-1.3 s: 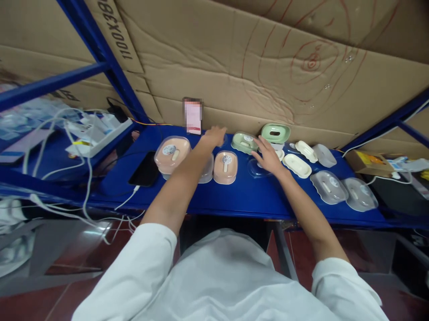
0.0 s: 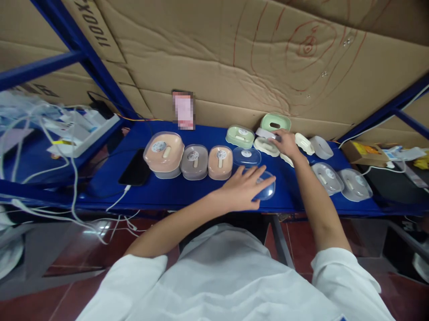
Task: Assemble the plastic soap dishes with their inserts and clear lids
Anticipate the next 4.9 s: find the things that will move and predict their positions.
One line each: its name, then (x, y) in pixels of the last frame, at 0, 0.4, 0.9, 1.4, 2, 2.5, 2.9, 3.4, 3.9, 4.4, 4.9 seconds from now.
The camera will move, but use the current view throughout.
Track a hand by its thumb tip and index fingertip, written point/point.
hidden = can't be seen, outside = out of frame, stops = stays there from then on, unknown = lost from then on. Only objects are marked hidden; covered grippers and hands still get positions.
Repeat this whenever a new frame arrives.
clear oval lid with sticker: (264, 187) (241, 190) (237, 191) (244, 184) (252, 175) (252, 175) (264, 176) (237, 191) (245, 166) (209, 126) (208, 127)
lavender oval soap dish shell: (267, 135) (267, 174) (269, 180) (269, 180) (276, 182) (227, 194) (233, 195) (237, 194) (245, 169) (210, 130) (208, 131)
cream oval insert: (266, 147) (266, 147) (266, 151) (272, 176) (227, 198) (217, 198) (228, 197) (235, 196) (238, 173) hidden hidden
grey square lidded soap dish: (195, 161) (195, 161) (195, 161) (195, 161) (195, 161) (195, 161) (195, 161) (195, 161) (193, 160) (198, 153) (199, 153)
small peach lidded soap dish: (221, 162) (221, 162) (221, 162) (221, 162) (221, 162) (221, 162) (221, 162) (221, 162) (221, 162) (223, 155) (224, 154)
left hand: (257, 191)/(271, 171) (242, 204)/(251, 191) (240, 205)/(247, 196) (258, 193)/(265, 174) (221, 210)/(229, 195) (217, 208)/(220, 201) (224, 208)/(228, 197) (228, 208)/(231, 188) (217, 187)/(212, 169) (219, 179)/(216, 162) (220, 180)/(217, 162)
right hand: (268, 137)/(269, 136) (269, 187)/(266, 177) (269, 155)/(268, 154) (280, 194)/(278, 187) (278, 197)/(277, 188) (236, 209)/(229, 198) (272, 189)/(272, 177) (245, 210)/(240, 195) (253, 187)/(257, 168) (214, 133)/(210, 121) (224, 128)/(222, 123)

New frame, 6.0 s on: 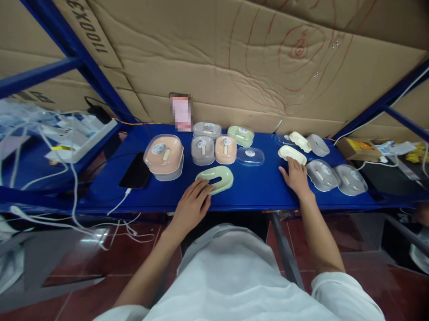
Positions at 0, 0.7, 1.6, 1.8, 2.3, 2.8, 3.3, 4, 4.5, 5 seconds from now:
green oval soap dish shell: (215, 179) (213, 172) (244, 179) (242, 179) (226, 183) (225, 185) (224, 184) (222, 185) (223, 186) (216, 128)
cream oval insert: (292, 155) (242, 182) (244, 183) (243, 183) (226, 185) (223, 186) (223, 186) (221, 187) (222, 187) (217, 129)
clear oval lid with sticker: (250, 156) (250, 156) (250, 156) (250, 156) (252, 163) (220, 183) (218, 183) (217, 183) (219, 183) (215, 125)
left hand: (209, 197)/(216, 188) (206, 191)/(213, 180) (240, 190)/(246, 186) (238, 194)/(242, 189) (220, 196)/(222, 187) (221, 196)/(216, 173) (220, 196)/(217, 174) (220, 197)/(217, 177) (220, 197)/(217, 177) (216, 192)/(212, 172)
right hand: (281, 164)/(284, 156) (253, 179)/(246, 168) (254, 191)/(248, 179) (252, 194)/(246, 183) (261, 172)/(259, 159) (234, 198)/(227, 182) (239, 193)/(230, 177) (239, 194)/(230, 180) (238, 196)/(230, 180) (221, 137)/(224, 121)

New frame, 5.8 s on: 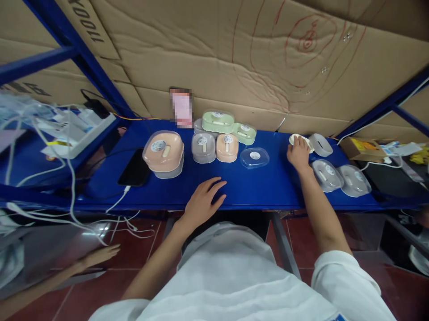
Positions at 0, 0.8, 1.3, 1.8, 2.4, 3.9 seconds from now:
clear oval lid with sticker: (255, 158) (255, 158) (255, 158) (249, 169) (251, 170) (219, 180)
cream oval insert: (301, 142) (226, 187) (220, 184) (220, 185) (219, 185) (215, 186)
lavender oval soap dish shell: (321, 144) (321, 144) (306, 143) (274, 151) (265, 154) (217, 184)
left hand: (223, 194)/(226, 182) (221, 204)/(225, 189) (212, 197)/(216, 186) (212, 198)/(214, 193) (210, 197)/(212, 182) (212, 197)/(205, 174)
right hand: (286, 146)/(290, 137) (232, 200)/(224, 188) (292, 146)/(300, 139) (252, 180)/(248, 166) (268, 171)/(267, 160) (222, 197)/(219, 178)

